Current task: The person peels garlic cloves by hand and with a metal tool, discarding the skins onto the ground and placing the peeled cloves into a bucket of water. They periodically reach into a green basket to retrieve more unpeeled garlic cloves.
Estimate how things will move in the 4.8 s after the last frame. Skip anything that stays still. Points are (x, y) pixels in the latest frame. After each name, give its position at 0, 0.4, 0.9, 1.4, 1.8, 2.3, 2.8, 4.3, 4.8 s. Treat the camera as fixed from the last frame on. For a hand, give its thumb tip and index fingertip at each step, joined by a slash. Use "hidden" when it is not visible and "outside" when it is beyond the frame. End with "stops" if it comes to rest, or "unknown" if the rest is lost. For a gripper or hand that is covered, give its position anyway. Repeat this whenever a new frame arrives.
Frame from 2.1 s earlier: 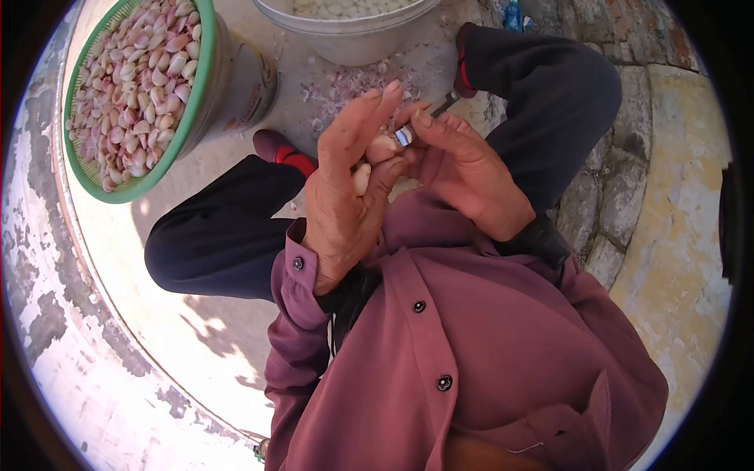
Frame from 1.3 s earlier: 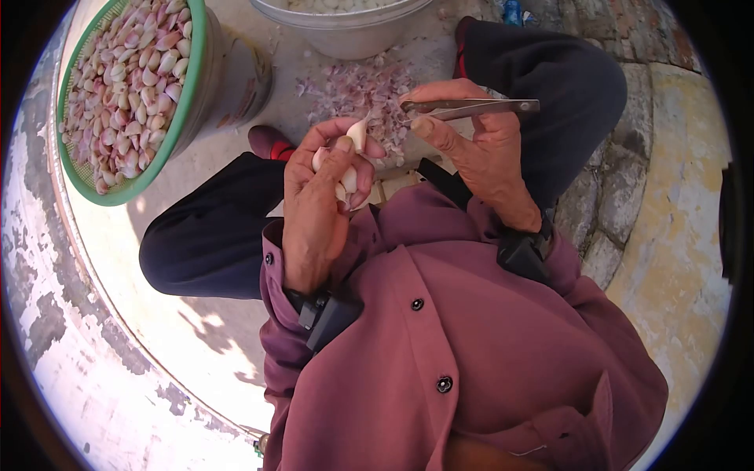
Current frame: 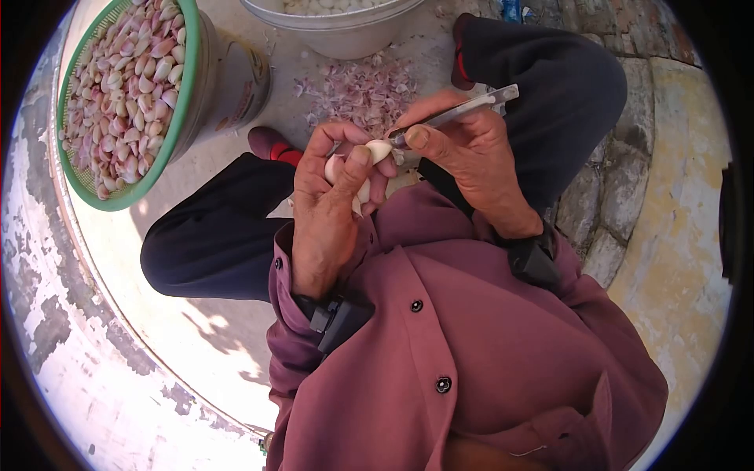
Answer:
metal peeling tweezers: (455, 114) (458, 109) (468, 87) (453, 93) (439, 101) (444, 104) (433, 117) (431, 117) (456, 104)
garlic clove: (377, 151) (379, 147) outside hidden hidden hidden hidden hidden hidden
garlic clove: hidden hidden hidden (282, 66) (335, 151) (350, 148) (351, 152) (360, 151) (356, 143)
left hand: (360, 145)/(364, 135) (362, 138)/(374, 127) outside (304, 57)/(293, 45) (360, 151)/(353, 133) (354, 146)/(353, 126) (339, 142)/(343, 138) (363, 163)/(354, 141) (360, 153)/(352, 138)
right hand: (414, 137)/(405, 124) (415, 130)/(408, 120) (428, 97)/(421, 92) (423, 105)/(416, 100) (401, 120)/(395, 112) (403, 125)/(394, 108) (388, 149)/(379, 132) (385, 144)/(378, 130) (425, 114)/(417, 107)

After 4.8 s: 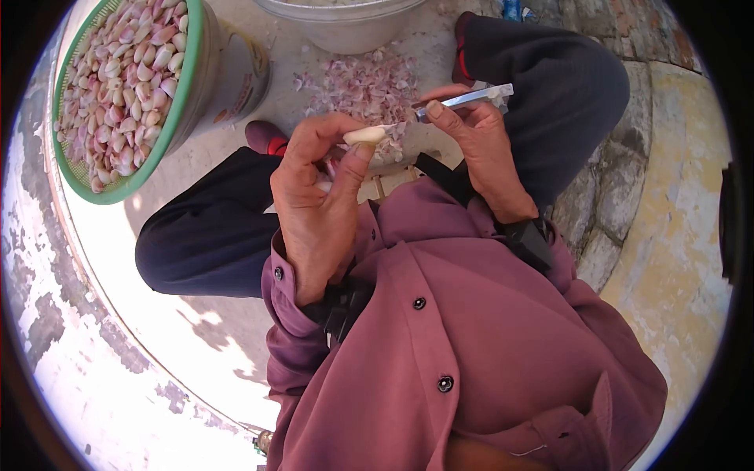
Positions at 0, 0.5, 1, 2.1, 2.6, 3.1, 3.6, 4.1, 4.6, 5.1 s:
metal peeling tweezers: (464, 100) (453, 110) (450, 112) (444, 92) (425, 108) (447, 94) (451, 102) (468, 92) (453, 108) (455, 104)
garlic clove: (365, 135) (386, 145) (373, 128) hidden hidden hidden hidden hidden hidden hidden
garlic clove: hidden hidden hidden (341, 125) (358, 140) (353, 134) (373, 142) (360, 128) (384, 133) (390, 132)
left hand: (370, 146)/(361, 129) (380, 147)/(384, 115) (367, 128)/(372, 118) (327, 124)/(334, 115) (369, 149)/(351, 124) (363, 148)/(353, 122) (372, 157)/(367, 109) (370, 144)/(354, 116) (391, 151)/(375, 130) (372, 135)/(370, 114)
right hand: (433, 109)/(425, 102) (445, 122)/(421, 121) (414, 139)/(402, 134) (403, 112)/(398, 102) (374, 140)/(368, 124) (417, 102)/(405, 99) (403, 135)/(398, 122) (439, 97)/(427, 91) (434, 111)/(411, 113) (442, 109)/(420, 108)

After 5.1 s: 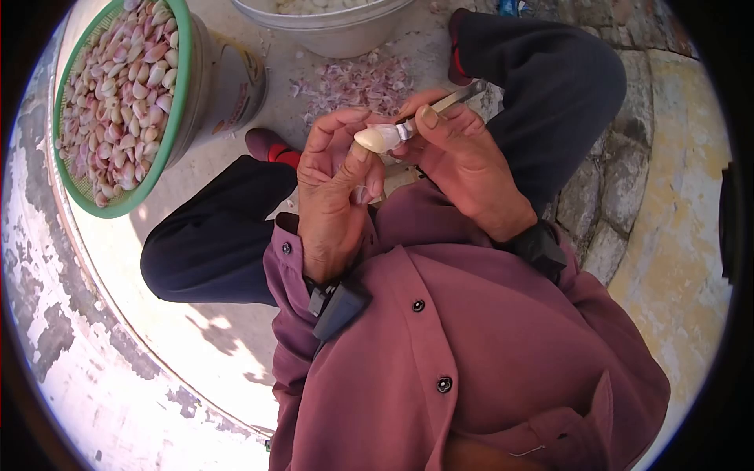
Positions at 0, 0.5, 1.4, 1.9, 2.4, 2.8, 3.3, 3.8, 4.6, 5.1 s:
metal peeling tweezers: (439, 107) (430, 134) (432, 101) (426, 106) (437, 104) (432, 103) (438, 95) (457, 76) (420, 110) (446, 86)
garlic clove: (376, 139) (341, 115) hidden hidden hidden hidden hidden hidden hidden hidden
garlic clove: hidden hidden (314, 117) (346, 142) (360, 145) (358, 156) (359, 163) (365, 168) (358, 155) (338, 143)
left hand: (358, 144)/(355, 122) (319, 105)/(343, 97) (318, 119)/(308, 103) (327, 131)/(342, 130) (335, 128)/(346, 135) (322, 135)/(355, 148) (341, 137)/(360, 141) (348, 147)/(375, 161) (334, 134)/(362, 147) (353, 153)/(339, 138)
right hand: (426, 114)/(405, 113) (403, 179)/(390, 172) (409, 117)/(395, 124) (380, 139)/(371, 115) (389, 139)/(382, 122) (395, 127)/(389, 118) (397, 115)/(393, 106) (414, 93)/(414, 78) (389, 133)/(379, 127) (408, 98)/(400, 94)

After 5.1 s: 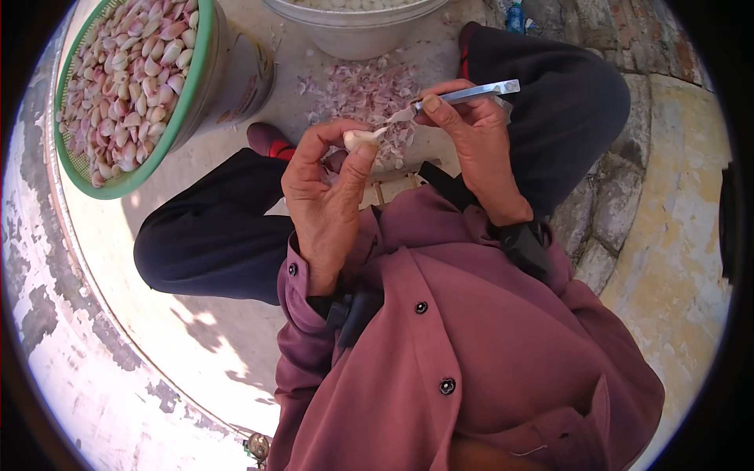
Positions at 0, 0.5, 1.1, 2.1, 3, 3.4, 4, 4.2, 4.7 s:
metal peeling tweezers: (467, 95) (452, 113) (460, 108) (498, 85) (430, 125) (424, 146) (446, 145) (448, 159) (464, 170)
garlic clove: (359, 140) (378, 144) (366, 135) (333, 67) hidden hidden hidden hidden hidden
garlic clove: hidden hidden hidden hidden (349, 140) (344, 135) (363, 162) (369, 172) (387, 198)
left hand: (374, 151)/(361, 135) (381, 158)/(377, 135) (376, 146)/(369, 127) (340, 64)/(360, 55) (347, 122)/(334, 65) (330, 104)/(321, 68) (367, 119)/(367, 85) (365, 130)/(365, 95) (332, 187)/(365, 147)
right hand: (430, 104)/(421, 99) (401, 140)/(396, 127) (432, 120)/(416, 111) (466, 82)/(459, 75) (371, 146)/(373, 120) (389, 195)/(381, 177) (392, 170)/(391, 151) (394, 183)/(392, 161) (435, 181)/(418, 172)

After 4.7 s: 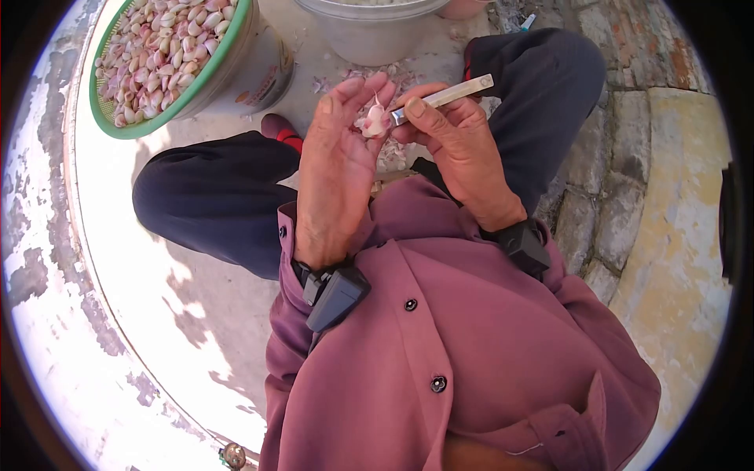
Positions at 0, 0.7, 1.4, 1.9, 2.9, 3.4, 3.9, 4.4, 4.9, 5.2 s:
metal peeling tweezers: (443, 98) (413, 96) (421, 89) (441, 93) (446, 64) (423, 82) (401, 86) (398, 95) (411, 69) (434, 62)
garlic clove: (375, 121) (353, 122) (349, 116) (379, 117) (314, 69) hidden hidden hidden hidden hidden
garlic clove: hidden hidden hidden hidden hidden hidden hidden hidden (238, 46) (347, 90)
handful of unpeeled garlic cloves: hidden hidden hidden hidden hidden hidden hidden hidden (229, 78) (337, 118)
left hand: (328, 99)/(359, 81) (354, 130)/(349, 104) (359, 123)/(343, 104) (382, 127)/(368, 106) (317, 70)/(314, 52) outside (176, 19)/(174, 14) (88, 51)/(94, 46) (220, 45)/(243, 40) (338, 81)/(356, 84)
right hand: (417, 106)/(403, 101) (372, 121)/(374, 105) (392, 101)/(386, 96) (405, 107)/(397, 100) (412, 76)/(410, 75) (391, 99)/(393, 95) (377, 103)/(379, 101) (380, 108)/(382, 104) (375, 89)/(375, 84) (383, 93)/(380, 69)

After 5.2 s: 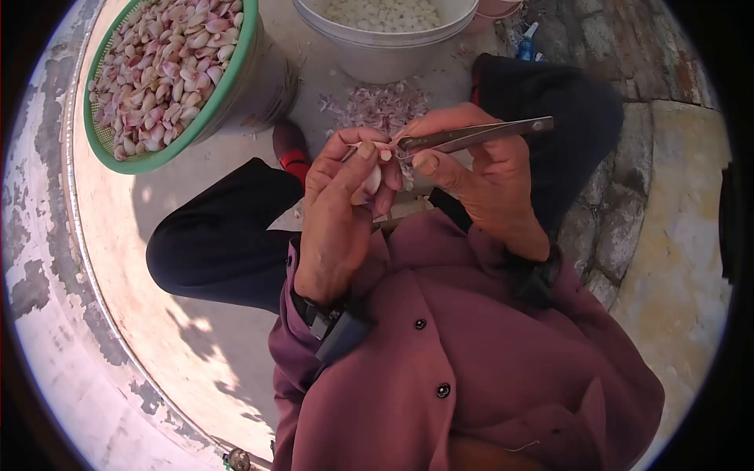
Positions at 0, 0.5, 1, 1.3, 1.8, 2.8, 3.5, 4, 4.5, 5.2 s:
metal peeling tweezers: (475, 135) (476, 139) (464, 137) (472, 142) (462, 150) (464, 128) (464, 143) (454, 144) (438, 154) (457, 150)
garlic clove: (377, 151) (400, 165) (395, 154) (409, 163) (392, 165) (404, 170) (410, 168) (392, 160) outside hidden
handful of unpeeled garlic cloves: (368, 183) (387, 194) (372, 186) (370, 182) (364, 192) (375, 194) (382, 184) hidden hidden (365, 180)
left hand: (368, 142)/(386, 143) (394, 157)/(407, 153) (413, 169)/(393, 141) (388, 161)/(391, 153) (391, 165)/(394, 153) (400, 189)/(397, 165) (405, 171)/(409, 149) (387, 154)/(399, 152) outside (353, 147)/(364, 161)
right hand: (421, 169)/(417, 137) (440, 165)/(428, 155) (440, 141)/(426, 137) (452, 147)/(440, 142) (434, 171)/(426, 167) (427, 145)/(423, 141) (462, 149)/(439, 148) (426, 164)/(418, 158) (416, 187)/(407, 185) (418, 169)/(413, 151)

